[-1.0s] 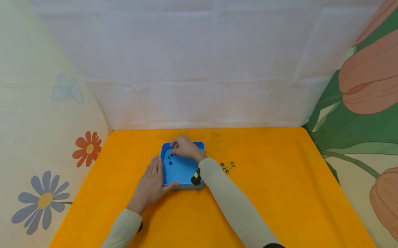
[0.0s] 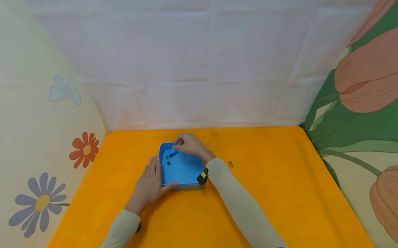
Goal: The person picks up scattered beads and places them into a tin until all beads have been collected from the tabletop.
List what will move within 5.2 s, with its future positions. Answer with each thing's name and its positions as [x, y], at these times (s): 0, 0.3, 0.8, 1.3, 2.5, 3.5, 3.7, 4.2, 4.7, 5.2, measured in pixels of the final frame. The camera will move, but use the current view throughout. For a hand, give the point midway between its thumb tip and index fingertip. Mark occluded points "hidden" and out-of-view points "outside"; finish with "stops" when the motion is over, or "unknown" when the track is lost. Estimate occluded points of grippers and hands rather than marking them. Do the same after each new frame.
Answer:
right hand: [167, 146] [173, 145] [190, 153] [205, 162] [219, 174] [218, 173] [218, 173] [218, 173] [216, 174] [214, 171]

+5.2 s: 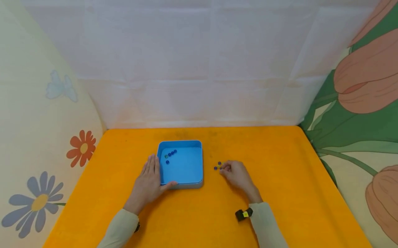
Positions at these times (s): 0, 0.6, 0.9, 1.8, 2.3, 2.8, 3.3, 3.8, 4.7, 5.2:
dark glass bead: [221, 168] [216, 163] [213, 160] [200, 154] [195, 152] [190, 147] [183, 144] [180, 143] [175, 145] [173, 146]
right hand: [213, 171] [208, 165] [205, 163] [192, 156] [187, 154] [182, 149] [175, 146] [172, 144] [167, 147] [165, 147]

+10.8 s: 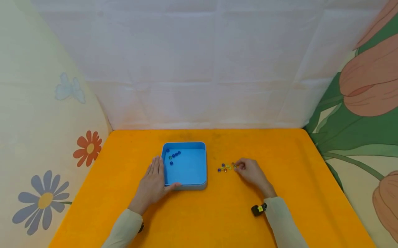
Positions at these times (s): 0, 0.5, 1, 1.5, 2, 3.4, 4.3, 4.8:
clear greenish glass bead: [235, 167] [235, 167] [236, 167] [235, 166] [233, 162] [216, 155] [208, 153] [204, 151]
right hand: [227, 168] [227, 168] [228, 168] [228, 166] [225, 163] [208, 156] [200, 154] [196, 151]

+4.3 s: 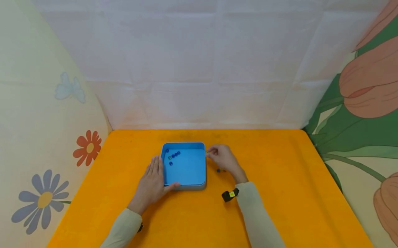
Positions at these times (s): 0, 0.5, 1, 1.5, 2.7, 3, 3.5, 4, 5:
clear greenish glass bead: [207, 153] [203, 151] [200, 149] [194, 148] [184, 148] [181, 147] [176, 146] [174, 148] [172, 149]
right hand: [199, 154] [195, 151] [192, 150] [186, 149] [177, 149] [175, 148] [169, 147] [166, 148] [165, 147]

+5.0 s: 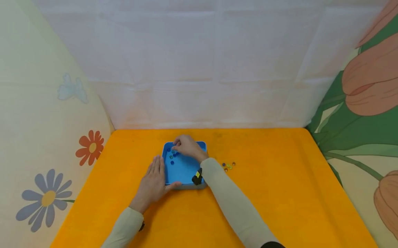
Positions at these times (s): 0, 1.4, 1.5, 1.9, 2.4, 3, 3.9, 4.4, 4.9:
right hand: [166, 146] [183, 144] [186, 145] [201, 148] [216, 153] [225, 160] [226, 164] stops

